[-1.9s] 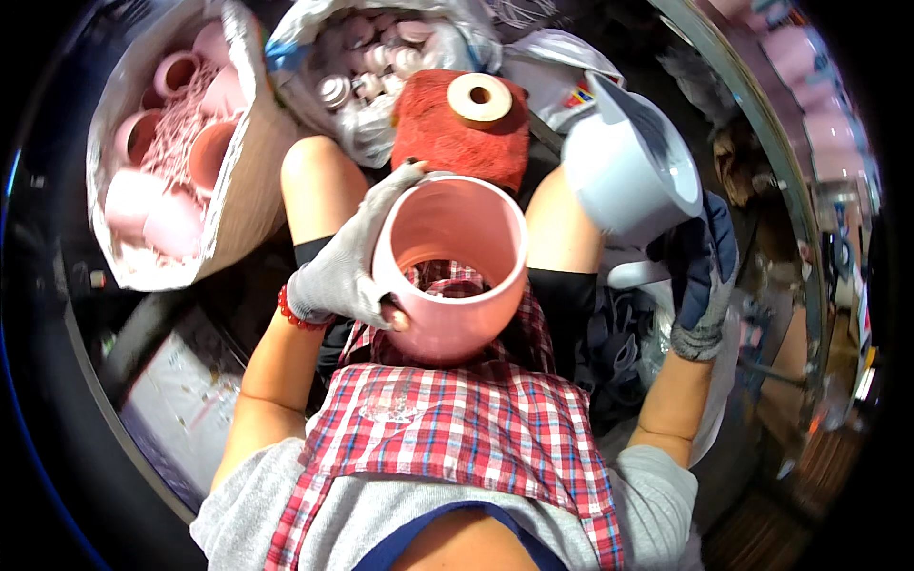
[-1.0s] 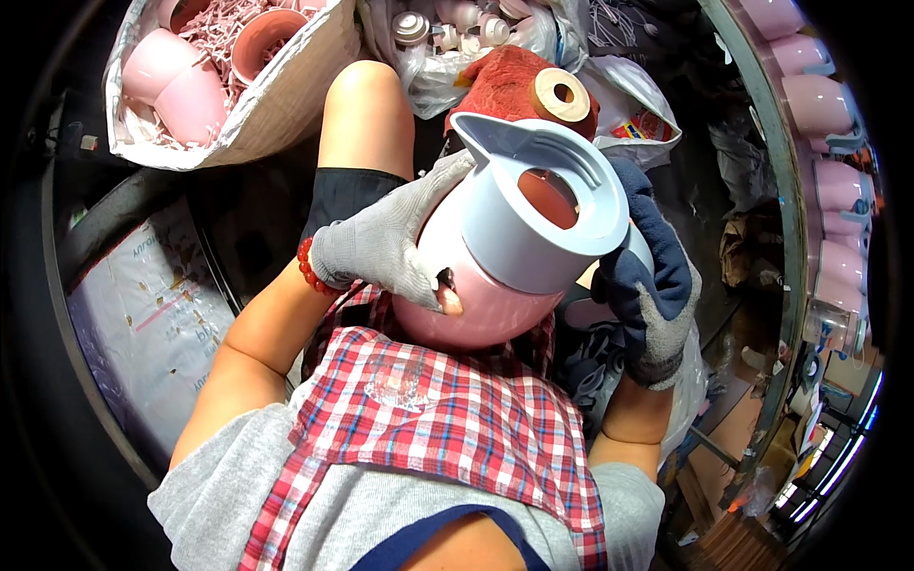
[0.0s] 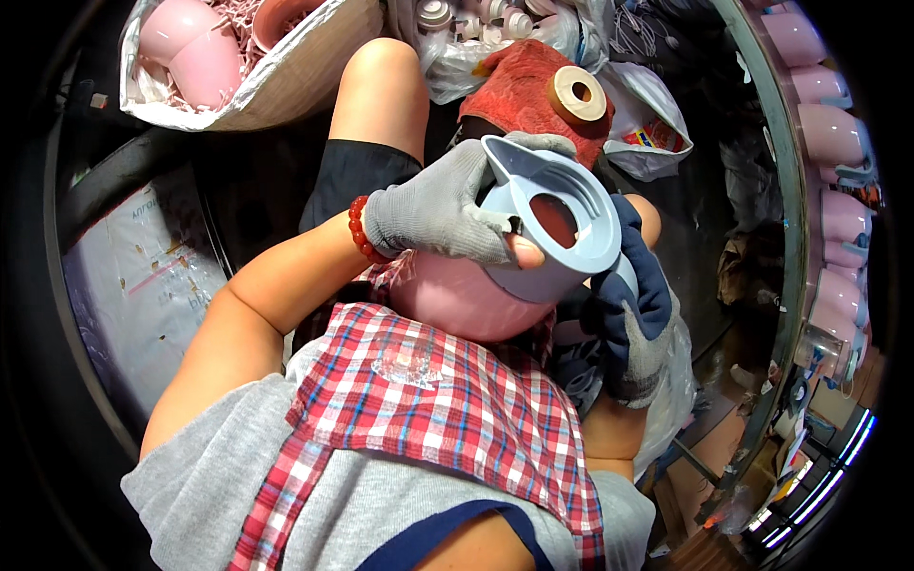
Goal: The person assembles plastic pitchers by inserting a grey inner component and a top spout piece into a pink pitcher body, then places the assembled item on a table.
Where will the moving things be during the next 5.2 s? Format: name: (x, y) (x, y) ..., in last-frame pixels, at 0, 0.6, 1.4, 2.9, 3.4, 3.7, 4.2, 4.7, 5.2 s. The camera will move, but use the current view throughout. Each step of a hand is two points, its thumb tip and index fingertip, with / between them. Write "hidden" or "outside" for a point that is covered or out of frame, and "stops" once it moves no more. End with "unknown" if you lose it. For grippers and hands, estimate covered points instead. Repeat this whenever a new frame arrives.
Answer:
pink pitcher body: (468, 285) (477, 296) (467, 266) (662, 86) (618, 66) (602, 63) (559, 51) (567, 78) (836, 150)
grey spout top with handle: (551, 217) (560, 234) (553, 183) (519, 32) (621, 41) (621, 44) (588, 15) outside hidden
cream ring-shaped block: (578, 94) (578, 94) (578, 94) (573, 92) (709, 95) (692, 6) (692, 39) (589, 107) (589, 107)
left hand: (539, 270)/(573, 163) (539, 298)/(585, 165) (547, 233)/(564, 127) (546, 95)/outside (602, 87)/outside (593, 101)/outside (556, 88)/outside (535, 79)/outside (513, 89)/(511, 96)
right hand: (611, 278)/(612, 228) (622, 288)/(623, 238) (624, 234)/(611, 190) (559, 105)/(604, 66) (704, 90)/(718, 79) (687, 47)/outside (698, 47)/(711, 30) (655, 81)/(664, 60) unknown

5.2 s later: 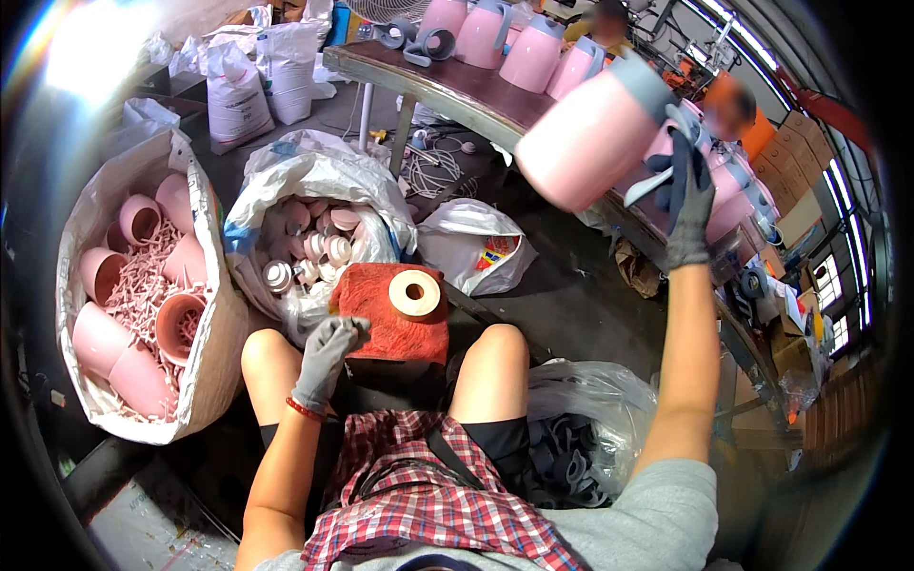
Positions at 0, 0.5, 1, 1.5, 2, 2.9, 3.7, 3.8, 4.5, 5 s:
pink pitcher body: (588, 143) (602, 122) (599, 95) hidden hidden hidden hidden hidden hidden hidden
grey spout top with handle: (646, 86) (635, 78) (622, 67) hidden hidden hidden hidden hidden hidden hidden
pink pitcher body: hidden hidden hidden hidden (163, 502) (139, 485) (297, 522) (300, 509) (307, 501) (245, 475)
pink plastic sprue: hidden hidden hidden hidden hidden hidden (309, 438) (326, 443) (356, 504) (285, 426)
left hand: (350, 328)/(353, 333) (365, 342)/(365, 348) (366, 331)/(371, 336) (158, 398)/(121, 393) (164, 485)/(146, 499) (130, 509)/(133, 509) (281, 442)/(285, 413) (314, 456)/(317, 428) (349, 507)/(299, 492) (311, 491)/(258, 477)
right hand: (680, 140)/(667, 133) (637, 93)/(653, 101) (510, 163)/(522, 132) (523, 243)/(510, 248) (481, 249)/(473, 246) (469, 240)/(466, 237) (337, 456)/(348, 428) (346, 462)/(346, 437) (403, 505)/(400, 492) (358, 457)/(365, 403)

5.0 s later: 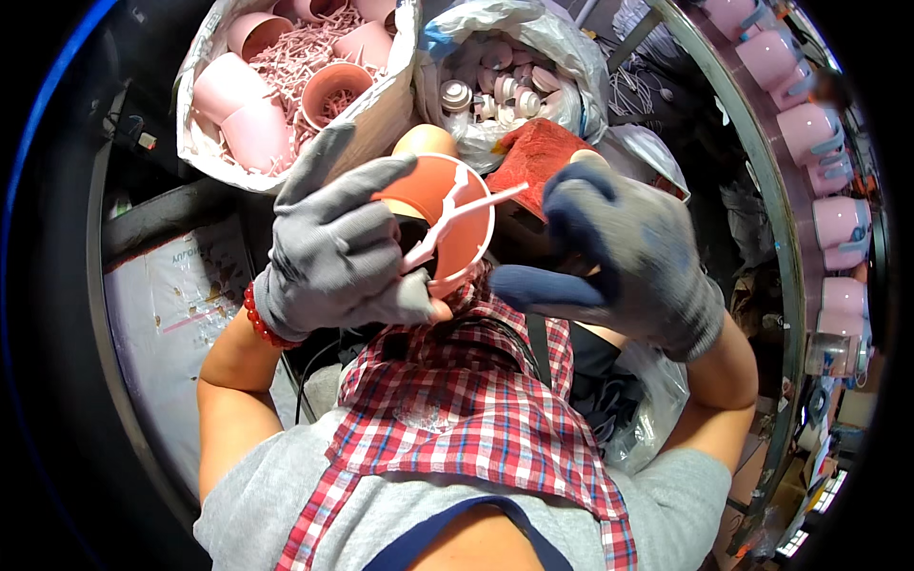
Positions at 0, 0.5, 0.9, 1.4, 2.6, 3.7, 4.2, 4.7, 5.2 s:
pink pitcher body: (433, 226) (468, 255) (494, 288) (456, 258) (516, 255) (527, 287) (524, 298) (522, 298) (554, 298)
pink plastic sprue: (454, 214) (497, 245) (500, 334) (822, 112) hidden hidden hidden hidden hidden
grey spout top with handle: hidden hidden hidden hidden hidden (568, 255) (559, 258) (543, 255) (514, 253)
left hand: (435, 305)/(378, 260) (460, 340)/(425, 298) (465, 364)/(429, 315) (410, 266)/(388, 259) (387, 217)/(423, 165) (474, 345)/(535, 227) (470, 346)/(527, 236) (531, 302)/(563, 213) (492, 292)/(528, 201)
right hand: (531, 290)/(573, 234) (506, 262)/(527, 241) (553, 393)/(585, 351) (643, 67)/outside (573, 456)/(582, 449) (612, 299)/(628, 220) (593, 304)/(612, 221) (571, 299)/(590, 229) (541, 292)/(564, 226)

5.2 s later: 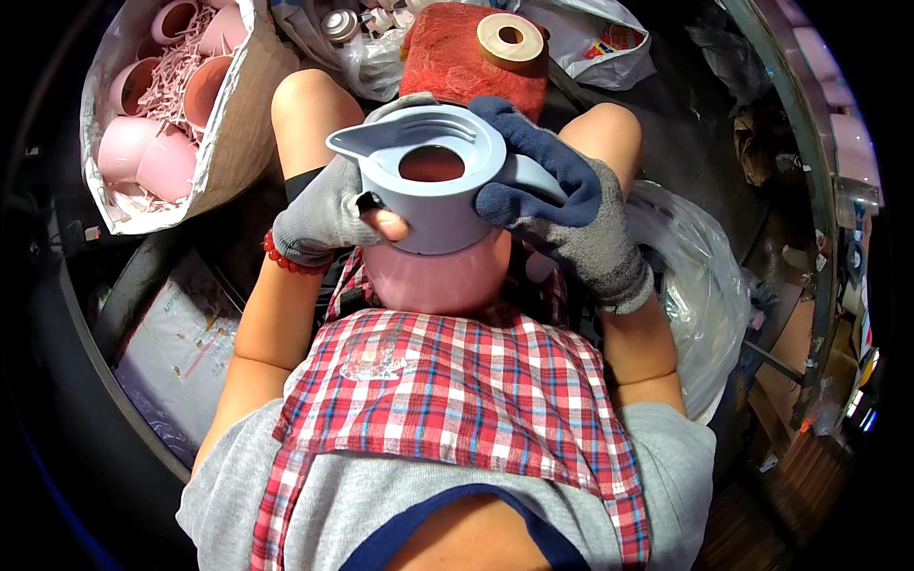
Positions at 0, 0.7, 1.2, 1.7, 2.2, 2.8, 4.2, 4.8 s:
cream ring-shaped block: (510, 39) (525, 28) (562, 25) hidden outside outside (528, 34) (528, 34)
pink pitcher body: (436, 264) (424, 251) (464, 33) (494, 42) (505, 30) (493, 26) hidden hidden
grey spout top with handle: (433, 174) (383, 142) outside outside outside outside hidden hidden
left hand: (409, 243)/(436, 102) (368, 236)/(372, 63) (453, 8)/outside (519, 31)/outside (513, 52)/outside (504, 45)/outside (429, 23)/(440, 23) (460, 68)/(450, 53)
right hand: (484, 212)/(490, 115) (528, 29)/outside (543, 25)/outside unknown

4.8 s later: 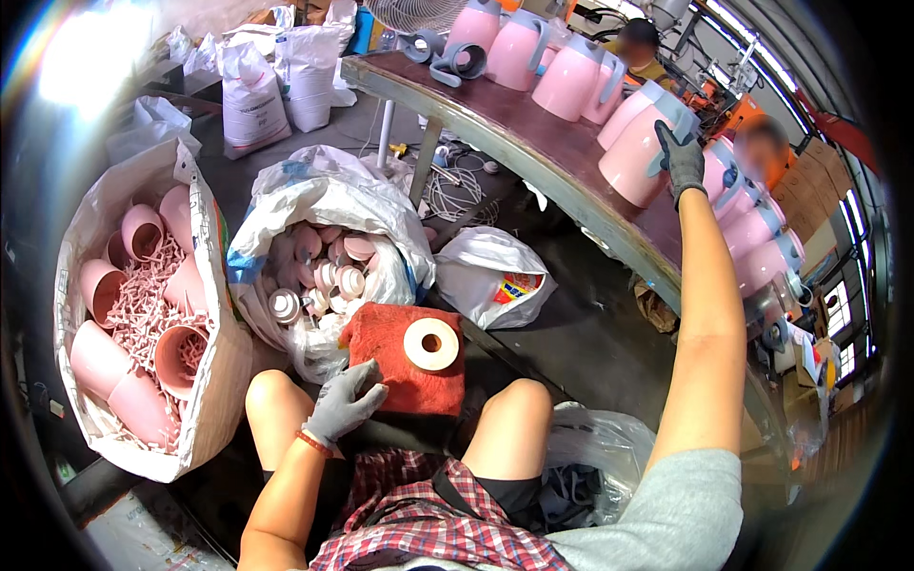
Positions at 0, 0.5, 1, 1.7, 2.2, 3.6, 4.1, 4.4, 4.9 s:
pink pitcher body: (638, 160) (642, 138) (642, 138) hidden hidden hidden hidden hidden hidden
pink pitcher body: hidden hidden hidden hidden hidden (140, 513) (155, 462) (280, 465) outside
pink plastic sprue: hidden hidden hidden hidden hidden hidden (192, 430) (306, 457) (575, 313)
left hand: (385, 389)/(376, 371) (377, 369)/(373, 366) (385, 378)/(379, 370) (359, 385)/(353, 362) (127, 480)/(95, 489) (105, 503)/(113, 508) (92, 460)/(97, 431) (178, 427)/(186, 412) (263, 527)/(272, 521)
right hand: (662, 123)/(671, 140) (597, 167)/(622, 148) (667, 195)/(672, 184) (684, 216)/(691, 197) unknown

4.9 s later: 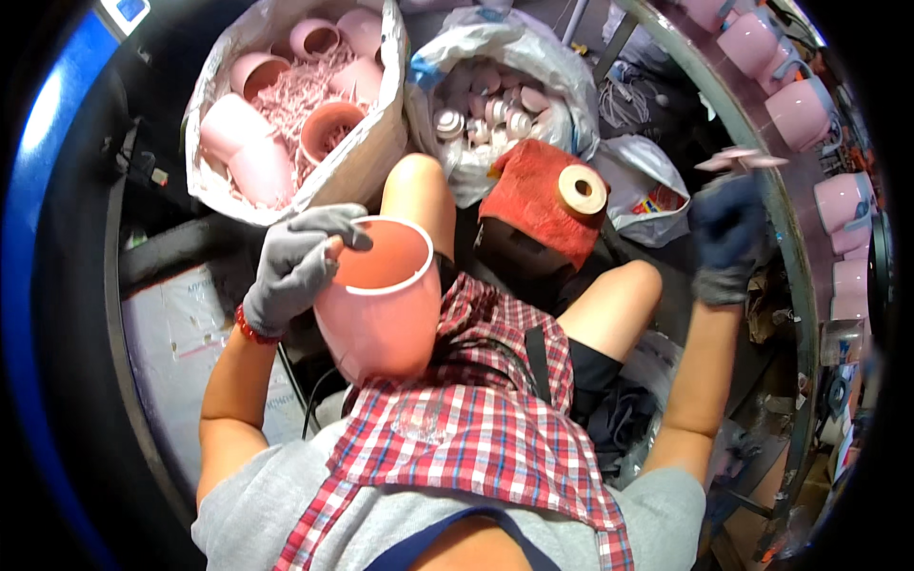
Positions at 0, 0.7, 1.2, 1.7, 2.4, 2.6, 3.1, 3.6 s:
pink pitcher body: (377, 300) (518, 317) (516, 305) (531, 305) (574, 301) (544, 309) (509, 330) (506, 332)
grey spout top with handle: hidden hidden hidden hidden (679, 379) (676, 295) (547, 285) (548, 295)
left hand: (345, 254)/(355, 262) (420, 209)/(453, 195) (402, 183)/(446, 200) (387, 252)/(435, 215) (471, 311)/(527, 229) (456, 344)/(535, 238) (456, 349)/(521, 250) (456, 351)/(520, 266)
right hand: (727, 189)/(713, 211) (656, 402)/(662, 394) (612, 404)/(625, 404) (605, 430)/(623, 424) (693, 416)/(708, 403) (729, 349)/(729, 315) (635, 316)/(630, 275) (623, 320)/(612, 288)

